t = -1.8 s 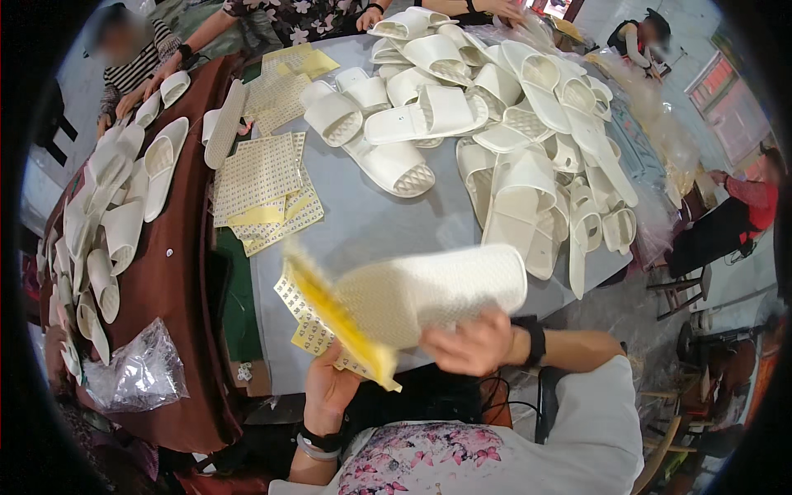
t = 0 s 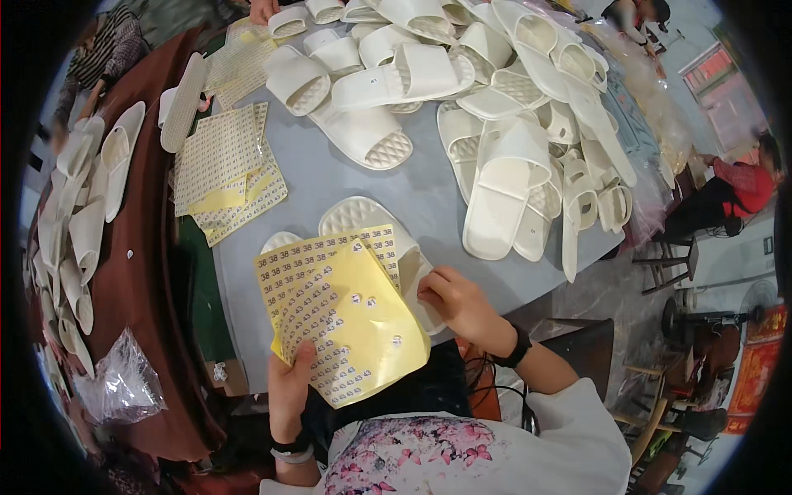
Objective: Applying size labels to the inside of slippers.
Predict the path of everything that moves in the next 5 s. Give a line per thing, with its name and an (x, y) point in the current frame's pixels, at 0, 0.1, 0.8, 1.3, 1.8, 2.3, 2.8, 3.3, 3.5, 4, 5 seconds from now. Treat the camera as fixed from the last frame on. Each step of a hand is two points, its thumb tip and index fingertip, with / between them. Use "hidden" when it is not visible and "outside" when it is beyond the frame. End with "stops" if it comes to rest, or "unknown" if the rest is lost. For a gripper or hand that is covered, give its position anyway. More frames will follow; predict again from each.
yellow size 38 label sheet: (319, 257) (321, 258) (367, 234) (345, 249) (322, 260) (447, 185) (341, 296) (345, 319) (345, 331) (352, 355) (244, 361)
yellow size 43 label sheet: (346, 324) (350, 325) (364, 315) (358, 319) (320, 344) (330, 342) (337, 387) (355, 393) (356, 409) (354, 425) (310, 401)
white slipper: (394, 247) (399, 254) (373, 262) stops
left hand: (304, 343)/(302, 328) (310, 343)/(310, 331) (329, 344)/(319, 320) (336, 332)/(332, 322) (316, 348)/(310, 329) (300, 355)/(295, 346) (273, 335)/(293, 331) (320, 344)/(320, 332) (320, 351)/(324, 336) (324, 355)/(334, 339) (211, 388)/(212, 373)
right hand: (426, 295)/(426, 288) (424, 296)/(426, 287) (450, 325)/(451, 319) (406, 303)/(410, 293) (411, 293)/(402, 287) (514, 230)/(506, 231) (407, 281)/(407, 275) (400, 319)/(403, 308) (371, 342)/(367, 334) (373, 351)/(373, 345) (428, 300)/(427, 294)

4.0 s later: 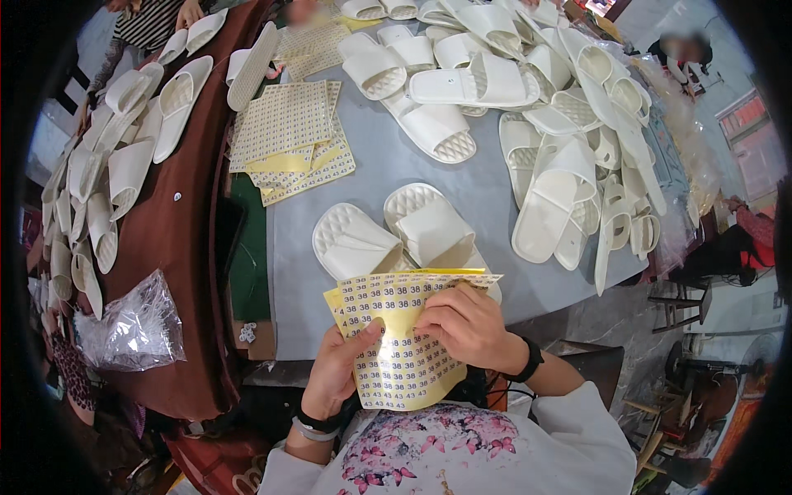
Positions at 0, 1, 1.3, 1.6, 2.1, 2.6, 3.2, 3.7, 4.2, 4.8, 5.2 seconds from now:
yellow size 38 label sheet: (402, 328) (280, 324) (281, 320) (264, 319) (270, 294) (293, 266) (330, 259) (397, 268) (303, 279) (259, 297) (275, 293)
yellow size 43 label sheet: (390, 400) (340, 374) (341, 377) (326, 369) (314, 294) hidden hidden hidden hidden hidden hidden
white slipper: (361, 250) (361, 250) (361, 250) (361, 250) (361, 250) (377, 286) (610, 163) (556, 27) hidden hidden hidden
white slipper: (436, 235) (436, 235) (436, 235) (433, 244) (401, 227) (380, 220) (605, 147) (577, 50) hidden hidden hidden
white slipper: (181, 106) (181, 106) (181, 106) (181, 106) (181, 106) (181, 106) (181, 106) (181, 106) (181, 106) (218, 94) (294, 18)
white slipper: (251, 67) (251, 67) (251, 67) (251, 67) (251, 67) (251, 67) (251, 67) (251, 67) (251, 67) (256, 62) (267, 62)
left hand: (374, 325)/(384, 312) (240, 345)/(241, 332) (242, 342)/(242, 329) (230, 343)/(231, 328) (250, 330)/(249, 310) (256, 309)/(255, 289) (287, 289)/(285, 275) (348, 277)/(343, 266) (267, 309)/(276, 295) (241, 334)/(248, 322) (254, 321)/(258, 305)
right hand: (423, 327)/(428, 319) (473, 291)/(473, 285) (478, 279)/(480, 273) (458, 284)/(457, 265) (362, 253)/(379, 245) (334, 245)/(355, 235) (548, 155)/(565, 131) (542, 78)/(547, 69) (322, 87)/(312, 70) (218, 82)/(237, 63) (317, 1)/(319, 4)

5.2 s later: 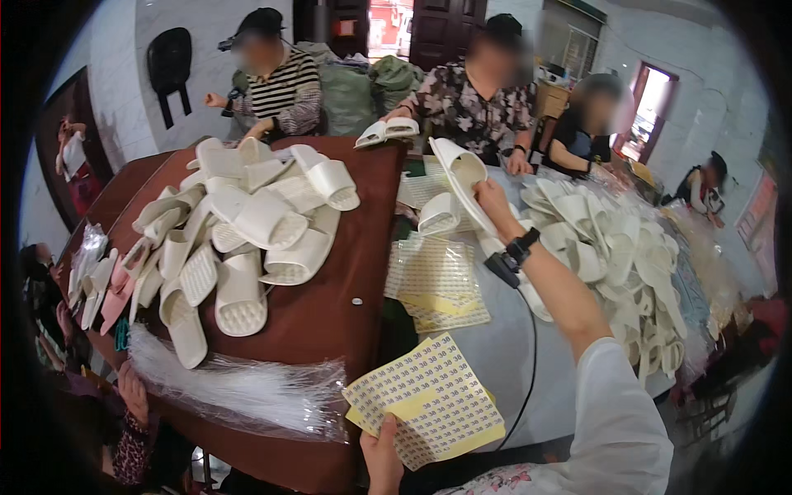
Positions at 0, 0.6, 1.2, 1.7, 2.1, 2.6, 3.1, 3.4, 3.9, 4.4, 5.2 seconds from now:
yellow size 38 label sheet: (423, 398) (511, 446) (451, 394) (490, 418) (529, 401) (511, 410) (510, 410) (498, 389) (502, 388) (514, 394) (603, 361)
yellow size 43 label sheet: hidden hidden hidden hidden (518, 447) (509, 458) (500, 452) (505, 438) (507, 437) (511, 450) (563, 359)
white slipper: (468, 186) (607, 355) (541, 427) (503, 358) stops
white slipper: (439, 214) (545, 357) (545, 357) (567, 378) (564, 348) (575, 356) (569, 358) (580, 354) stops
left hand: (399, 417)/(399, 406) (514, 404)/(533, 389) (459, 381)/(468, 353) (480, 411)/(479, 403) (508, 397)/(503, 394) (487, 407)/(480, 405) (492, 412)/(485, 408) (478, 397)/(470, 402) (490, 395)/(479, 405) (488, 402)/(479, 404) (462, 405)/(468, 398)
right hand: (490, 180)/(487, 181) (599, 362)/(585, 347) (547, 404)/(538, 385) (560, 398)/(567, 363) (546, 407)/(558, 386) (550, 411)/(553, 406) (547, 413)/(549, 406) (564, 415)/(566, 411) (535, 418)/(540, 414) (558, 396)/(559, 382) (621, 377)/(622, 366)

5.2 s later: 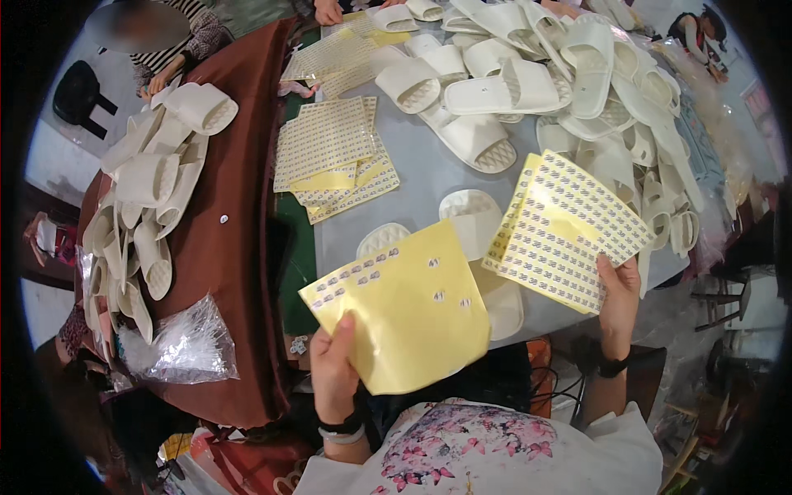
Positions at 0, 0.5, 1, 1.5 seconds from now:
yellow size 38 label sheet: (572, 231) (466, 266) (429, 253) (455, 268)
yellow size 43 label sheet: (510, 229) (387, 280) (376, 290) (383, 297)
yellow size 40 label sheet: (402, 307) (456, 350) (449, 326) (436, 347)
left hand: (347, 320)/(361, 306) (402, 326)/(400, 311) (400, 318)/(389, 303) (414, 330)/(413, 311)
right hand: (600, 258)/(602, 241) (510, 311)/(504, 286) (542, 287)/(545, 267) (431, 315)/(431, 304)

